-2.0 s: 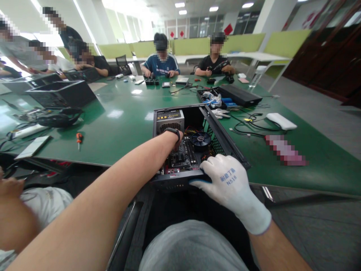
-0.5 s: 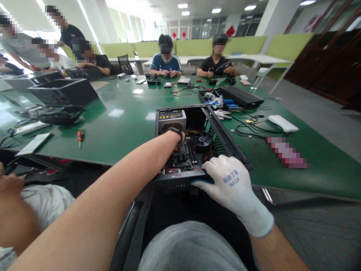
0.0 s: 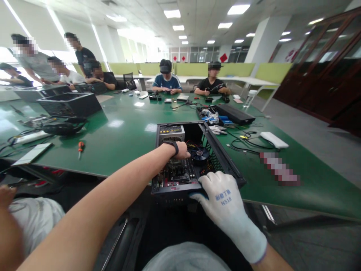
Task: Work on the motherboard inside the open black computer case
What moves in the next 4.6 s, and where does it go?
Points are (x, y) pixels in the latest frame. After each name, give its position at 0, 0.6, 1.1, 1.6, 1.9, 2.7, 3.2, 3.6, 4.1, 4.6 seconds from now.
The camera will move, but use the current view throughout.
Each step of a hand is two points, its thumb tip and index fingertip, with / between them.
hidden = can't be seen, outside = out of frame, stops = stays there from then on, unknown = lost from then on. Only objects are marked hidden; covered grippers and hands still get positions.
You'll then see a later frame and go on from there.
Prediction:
open black computer case: (192, 161) (185, 131) (183, 128) (189, 150) (191, 161) (193, 165) stops
left hand: (189, 156)/(184, 152) (179, 116)/(175, 121) (171, 119)/(168, 124) (187, 141)/(181, 137) (180, 157)/(178, 154) (175, 169)/(178, 158) stops
right hand: (193, 193)/(202, 186) (186, 139)/(191, 132) (184, 135)/(187, 129) (188, 169)/(196, 163) (194, 192)/(201, 185) (196, 202)/(202, 194) stops

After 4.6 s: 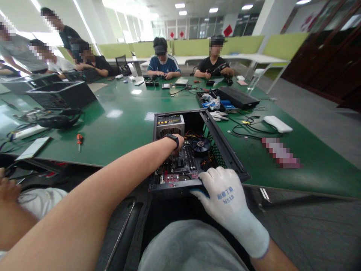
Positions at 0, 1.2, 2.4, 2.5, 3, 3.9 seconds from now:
open black computer case: (192, 153) (192, 153) (185, 125) (184, 122) (181, 111) (187, 138)
left hand: (174, 158)/(177, 148) (174, 157)/(177, 149) (177, 109)/(172, 115) (173, 109)/(169, 114) (158, 121)/(156, 127) (181, 127)/(180, 123)
right hand: (195, 188)/(201, 181) (194, 189)/(201, 181) (186, 135)/(193, 130) (185, 130)/(191, 124) (185, 115)/(187, 108) (188, 156)/(195, 149)

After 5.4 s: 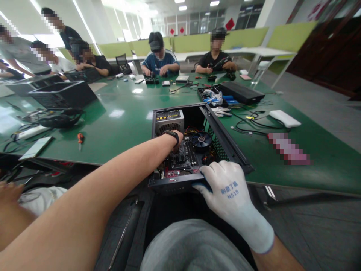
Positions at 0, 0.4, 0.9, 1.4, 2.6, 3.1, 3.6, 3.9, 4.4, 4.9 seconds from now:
open black computer case: (192, 149) (192, 148) (192, 148) (192, 148) (192, 148) (192, 149) (192, 148) (189, 130) (182, 109) (184, 112)
left hand: (172, 153)/(177, 146) (173, 152)/(177, 144) (174, 152)/(177, 144) (174, 152)/(177, 144) (174, 153)/(178, 145) (175, 154)/(178, 147) (190, 136)/(185, 135) (176, 106)/(175, 115) (158, 115)/(157, 122) (159, 109)/(160, 110)
right hand: (196, 183)/(202, 173) (197, 183)/(203, 173) (196, 183)/(202, 173) (196, 183)/(202, 173) (197, 183)/(203, 174) (196, 183)/(202, 173) (196, 178)/(203, 170) (192, 144)/(199, 137) (186, 113)/(189, 106) (185, 122)/(191, 116)

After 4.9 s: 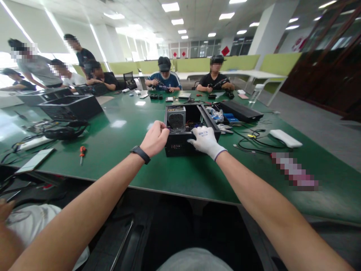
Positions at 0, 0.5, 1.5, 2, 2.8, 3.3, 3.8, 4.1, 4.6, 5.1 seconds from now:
open black computer case: (189, 131) (195, 157) (200, 171) stops
left hand: (165, 129)/(166, 129) (185, 151)/(185, 143) (178, 173)/(182, 163) (179, 175)/(182, 164) (179, 171)/(182, 162) (179, 171)/(182, 163) (179, 172)/(182, 163) (180, 172)/(183, 163) (181, 172)/(181, 165) (199, 159)/(192, 158)
right hand: (189, 140)/(194, 134) (198, 183)/(204, 173) (206, 211)/(210, 200) (206, 211)/(211, 200) (205, 211)/(211, 200) (205, 212)/(210, 201) (205, 211)/(211, 202) (206, 211)/(210, 201) (206, 211)/(210, 201) (206, 208)/(211, 198)

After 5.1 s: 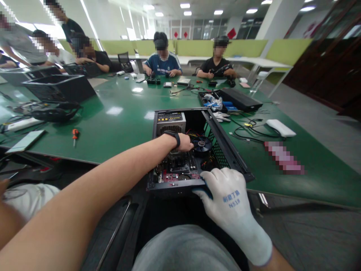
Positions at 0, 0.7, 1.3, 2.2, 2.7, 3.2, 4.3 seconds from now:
open black computer case: (193, 152) (185, 114) (188, 113) (195, 152) stops
left hand: (194, 143)/(187, 143) (170, 105)/(167, 109) (171, 109)/(168, 107) (176, 152)/(179, 146) (175, 156)/(178, 146) stops
right hand: (198, 187)/(203, 178) (189, 120)/(193, 114) (186, 123)/(191, 117) (200, 187)/(203, 178) stops

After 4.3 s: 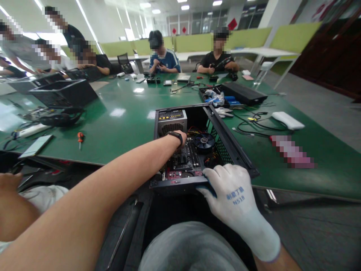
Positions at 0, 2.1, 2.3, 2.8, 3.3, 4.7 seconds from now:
open black computer case: (196, 150) (196, 150) (195, 145) (184, 111) (183, 106) (195, 153)
left hand: (176, 155)/(181, 144) (196, 134)/(189, 136) (194, 120)/(189, 126) (166, 104)/(168, 110) (160, 110)/(161, 115) (186, 155)/(184, 151)
right hand: (201, 184)/(205, 175) (200, 184)/(206, 176) (199, 173)/(206, 166) (187, 119)/(192, 112) (185, 115)/(188, 108) (197, 193)/(203, 184)

